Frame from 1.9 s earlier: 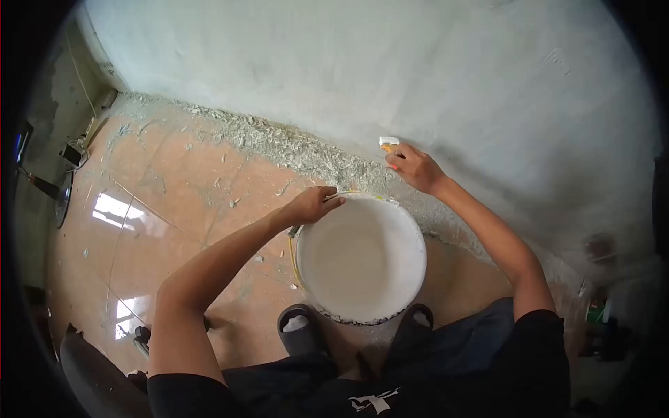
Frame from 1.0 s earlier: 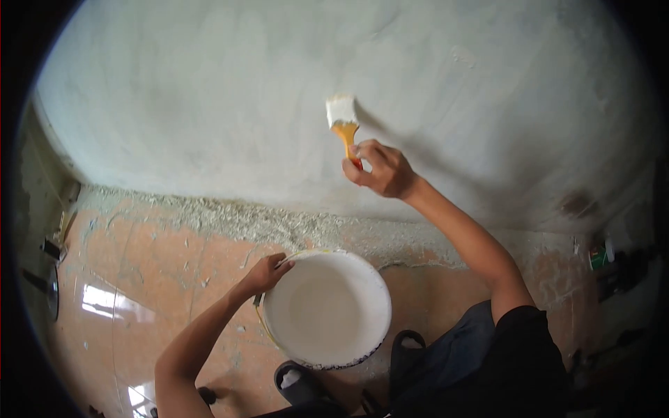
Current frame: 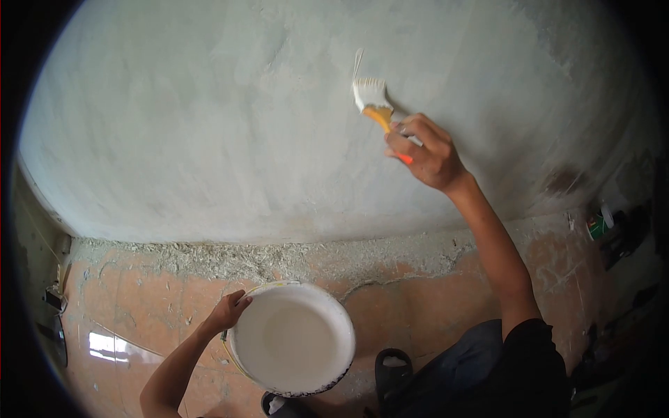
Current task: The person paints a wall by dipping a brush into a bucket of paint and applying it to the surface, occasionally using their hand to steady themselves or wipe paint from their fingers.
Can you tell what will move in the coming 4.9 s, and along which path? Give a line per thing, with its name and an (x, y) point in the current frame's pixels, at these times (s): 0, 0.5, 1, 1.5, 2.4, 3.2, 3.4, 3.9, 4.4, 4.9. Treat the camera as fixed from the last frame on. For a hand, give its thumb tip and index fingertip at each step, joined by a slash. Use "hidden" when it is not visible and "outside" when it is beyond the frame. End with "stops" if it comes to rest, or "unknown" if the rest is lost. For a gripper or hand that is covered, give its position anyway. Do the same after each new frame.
paintbrush with yellow and orange handle: (380, 116) (408, 76) (360, 141) (413, 39) (371, 101) (400, 73) (416, 100) outside (348, 43) outside
left hand: (251, 298)/(242, 305) (250, 297)/(245, 304) (249, 297)/(244, 305) (250, 298)/(245, 306) (250, 297)/(243, 305) (251, 297)/(245, 303) (251, 297)/(244, 303) (251, 297)/(243, 304) (251, 297)/(246, 302) (261, 280)/(264, 285)
right hand: (391, 146)/(394, 142) (432, 95)/(440, 81) (368, 169)/(370, 162) (428, 59)/(436, 48) (388, 89)/(394, 84) (412, 113)/(401, 113) (432, 121)/(434, 116) outside (366, 67)/(369, 52) (318, 15)/(309, 7)

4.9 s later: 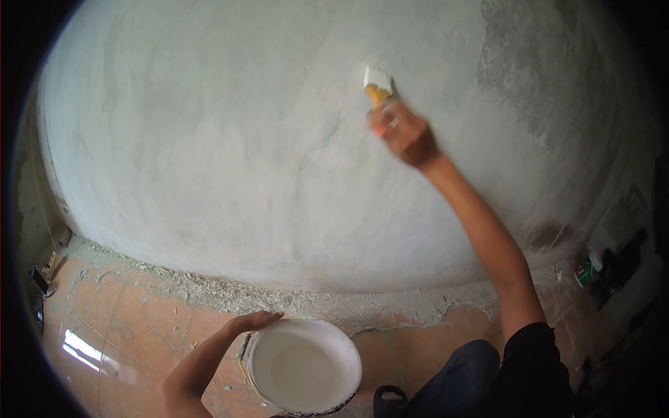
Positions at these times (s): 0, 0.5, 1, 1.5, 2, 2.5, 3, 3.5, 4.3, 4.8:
paintbrush with yellow and orange handle: (377, 96) (343, 118) (336, 184) (339, 332) (338, 349) (323, 351) (321, 346) (353, 326) (369, 332) (362, 332)
left hand: (283, 313)/(280, 320) (297, 315)/(285, 318) (286, 317)/(275, 321) (280, 311)/(274, 322) (292, 311)/(289, 303) (312, 300)/(296, 315) (311, 303)/(295, 319) (304, 315)/(298, 328) (308, 316)/(303, 327) (309, 316)/(304, 327)
right hand: (375, 123)/(372, 119) (356, 121)/(361, 114) (341, 215)/(339, 217) (339, 336)/(339, 328) (341, 354)/(340, 351) (328, 350)/(328, 347) (322, 341)/(326, 340) (367, 310)/(365, 311) (390, 323)/(386, 320) (386, 318)/(380, 318)

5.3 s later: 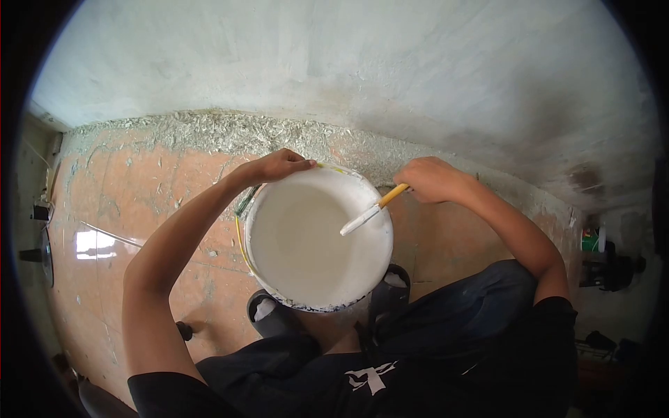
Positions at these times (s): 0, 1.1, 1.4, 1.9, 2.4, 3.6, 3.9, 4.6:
paintbrush with yellow and orange handle: (384, 201) (386, 198) (384, 199) (380, 198) (378, 192) (358, 207) (353, 209) (526, 39)
left hand: (315, 163)/(307, 176) (315, 164)/(299, 180) (316, 165)/(297, 180) (317, 165)/(297, 180) (317, 165)/(298, 180) (314, 168)/(308, 174) (313, 165)/(306, 174) (301, 158)/(291, 169)
right hand: (416, 189)/(411, 188) (412, 190)/(410, 188) (410, 197)/(409, 195) (403, 194)/(402, 192) (399, 195)/(399, 192) (391, 201)/(383, 191) (368, 199)/(361, 192) (562, 27)/(550, 33)

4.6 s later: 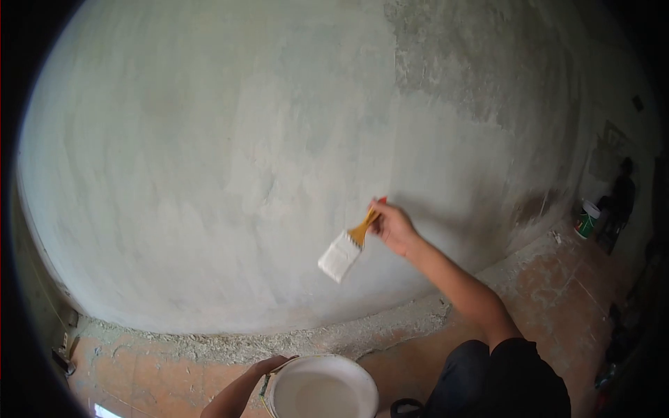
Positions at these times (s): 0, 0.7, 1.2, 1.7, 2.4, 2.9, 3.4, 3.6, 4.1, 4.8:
paintbrush with yellow and orange handle: (359, 232) (406, 23) (392, 76) (398, 152) (401, 40) (386, 67) (408, 27) (406, 42) (381, 21) (346, 117)
right hand: (374, 199)/(370, 211) (418, 25)/(414, 18) (403, 93)/(401, 82) (411, 171)/(409, 162) (415, 34)/(412, 31) (402, 66)/(400, 64) (425, 23)/(421, 21) (423, 37)/(420, 35) (401, 17)/(397, 15) (359, 107)/(359, 108)

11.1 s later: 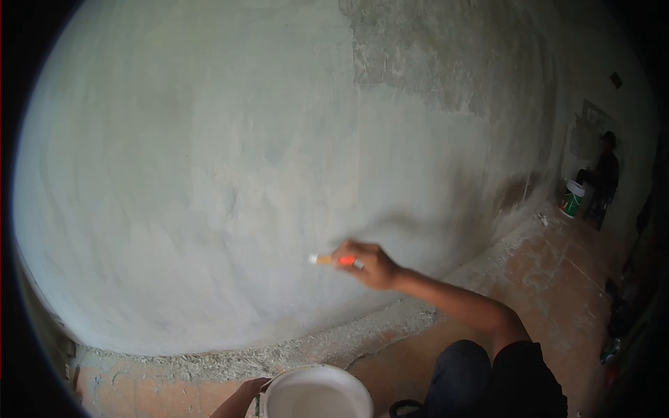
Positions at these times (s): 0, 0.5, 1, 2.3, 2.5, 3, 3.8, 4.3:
paintbrush with yellow and orange handle: (329, 259) (304, 404) hidden (335, 390) (321, 391) hidden hidden (329, 218)
right hand: (338, 269)/(337, 262) (305, 414)/(308, 411) (313, 417)/(310, 413) (339, 397)/(332, 395) (333, 393)/(328, 390) (352, 391)/(347, 388) (321, 339)/(321, 354) (370, 208)/(356, 215)

